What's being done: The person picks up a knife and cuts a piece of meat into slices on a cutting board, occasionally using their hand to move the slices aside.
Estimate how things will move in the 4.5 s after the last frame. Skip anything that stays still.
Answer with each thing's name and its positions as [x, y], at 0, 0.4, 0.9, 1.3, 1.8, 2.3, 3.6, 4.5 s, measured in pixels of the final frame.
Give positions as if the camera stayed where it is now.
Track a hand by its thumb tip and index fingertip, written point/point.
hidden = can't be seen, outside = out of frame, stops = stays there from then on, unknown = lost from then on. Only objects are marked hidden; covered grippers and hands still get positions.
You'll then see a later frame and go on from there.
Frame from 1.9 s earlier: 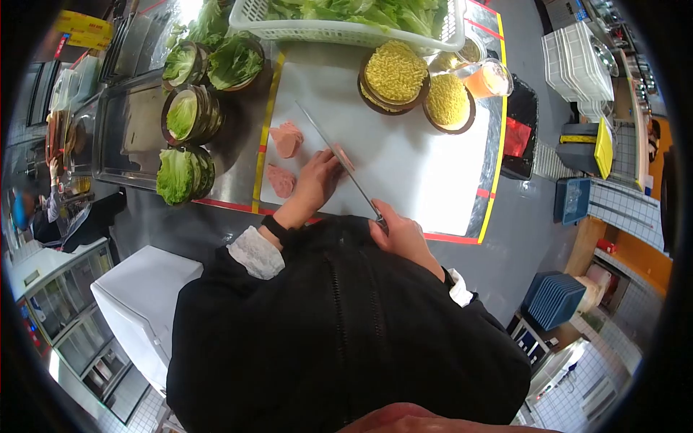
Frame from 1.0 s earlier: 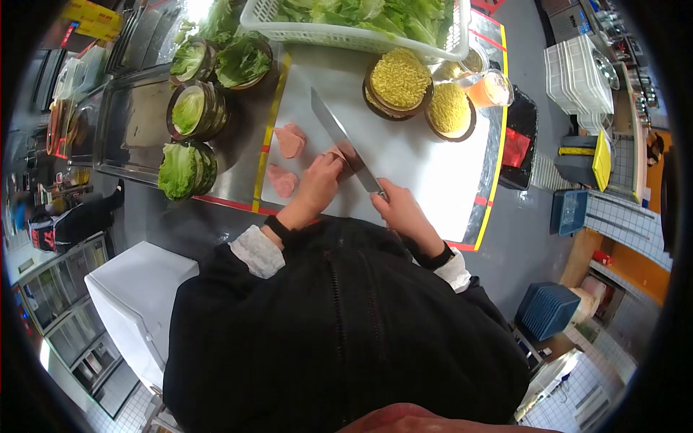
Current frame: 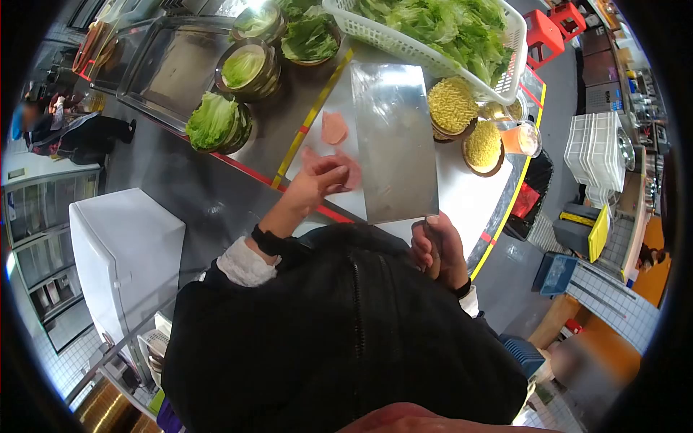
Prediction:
steel cleaver: [396, 148] [416, 144] [425, 149] [427, 150] [398, 161] [399, 155] [401, 149] [408, 148]
block of pink luncheon meat: [373, 162] [371, 164] [379, 165] [393, 157] [397, 152] [405, 151] [398, 147] hidden
thin pink meat slice: [346, 171] [314, 163] [313, 163] [313, 163] [313, 163] [313, 163] [313, 163] hidden
left hand: [342, 166]/[351, 163] [306, 170]/[295, 157] [373, 179]/[379, 154] [386, 171]/[395, 146] [389, 173]/[396, 164] [389, 172]/[400, 162] [387, 170]/[391, 160] [359, 165]/[365, 161]
right hand: [433, 215]/[414, 218] [434, 214]/[426, 211] [429, 221]/[425, 214] [430, 220]/[427, 211] [416, 223]/[421, 204] [417, 223]/[422, 201] [415, 206]/[417, 188] [440, 219]/[418, 214]

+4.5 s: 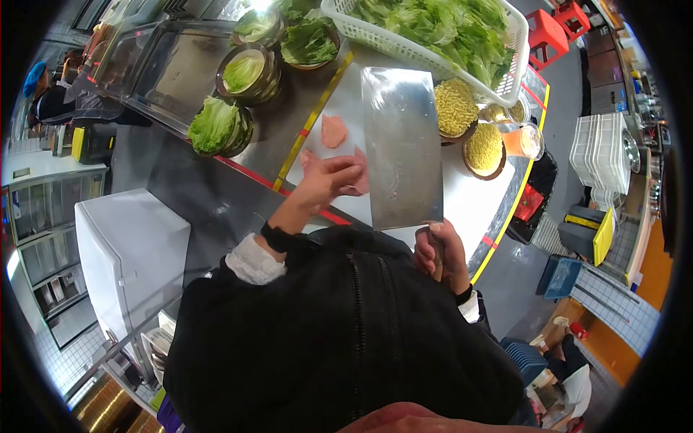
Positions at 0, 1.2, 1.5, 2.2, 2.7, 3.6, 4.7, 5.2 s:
steel cleaver: [404, 152] [390, 153] [391, 150] [399, 147] [416, 149] [395, 154] [450, 156] [448, 157]
thin pink meat slice: [356, 173] [312, 165] stops
left hand: [356, 169]/[362, 165] [384, 173]/[393, 164] [385, 173]/[393, 163] [385, 171]/[387, 162] [377, 163]/[389, 156] [348, 171]/[359, 163] [380, 162]/[373, 127] [380, 147]/[378, 138]
right hand: [435, 223]/[414, 218] [410, 223]/[415, 205] [411, 219]/[416, 202] [414, 204]/[415, 194] [438, 223]/[428, 220] [426, 224]/[411, 215] [455, 228]/[450, 224] [454, 228]/[451, 228]

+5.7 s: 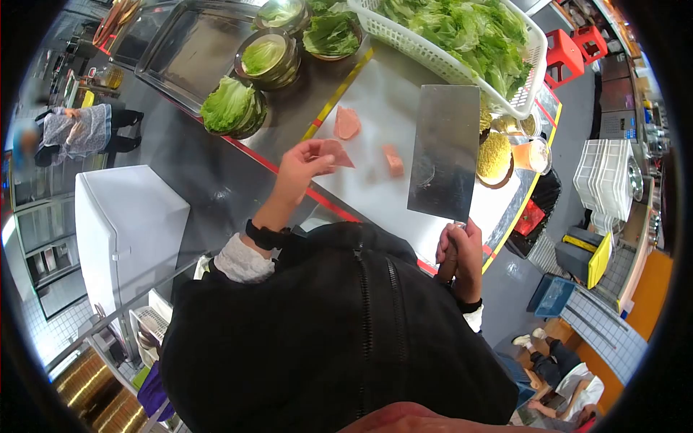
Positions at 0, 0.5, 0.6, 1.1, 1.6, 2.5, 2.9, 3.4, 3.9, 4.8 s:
steel cleaver: [444, 155] [438, 156] [439, 156] [438, 160] [442, 162] [401, 161] [403, 155] [403, 151] [401, 152] [412, 149]
thin pink meat slice: [337, 154] [322, 157] stops
left hand: [332, 160]/[332, 144] [303, 162]/[310, 153] [300, 160]/[308, 152] [314, 171]/[325, 163] [323, 171]/[333, 158] [394, 171]/[400, 165] [392, 171]/[398, 164] [393, 171]/[401, 164] [392, 170]/[396, 161] [376, 157]/[392, 154]
right hand: [449, 224]/[447, 224] [445, 224]/[441, 222] [446, 225]/[444, 223] [444, 227]/[441, 225] [445, 228]/[444, 227] [413, 227]/[422, 211] [413, 225]/[423, 210] [414, 220]/[422, 206] [410, 209]/[415, 193] [436, 220]/[421, 217]

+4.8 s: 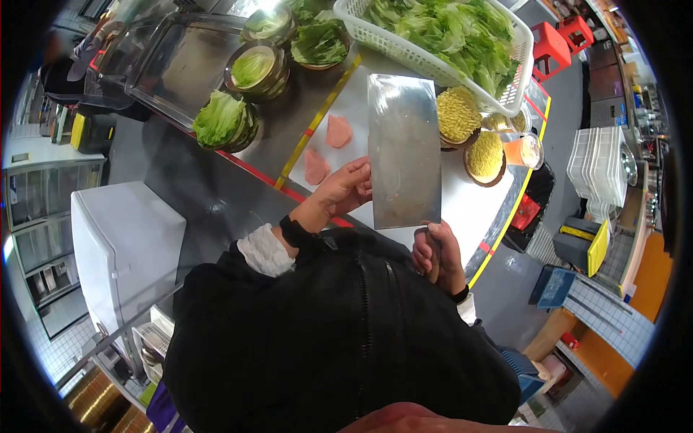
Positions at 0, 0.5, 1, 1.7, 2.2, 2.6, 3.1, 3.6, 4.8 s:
steel cleaver: [405, 155] [416, 149] [412, 160] [395, 157] [390, 148] [394, 153] [421, 142] [397, 151] [392, 150]
left hand: [369, 165]/[385, 160] [308, 170]/[308, 164] [364, 179]/[366, 172] [388, 172]/[389, 164] [388, 175]/[392, 161] [386, 175]/[389, 166] [379, 154]/[384, 148] [358, 162]/[378, 158] [385, 171]/[375, 168]
right hand: [433, 223]/[417, 221] [437, 219]/[426, 215] [419, 225]/[423, 209] [409, 219]/[414, 202] [402, 212]/[407, 196] [404, 210]/[407, 196] [433, 221]/[429, 217] [431, 222]/[410, 218] [404, 215]/[409, 198]

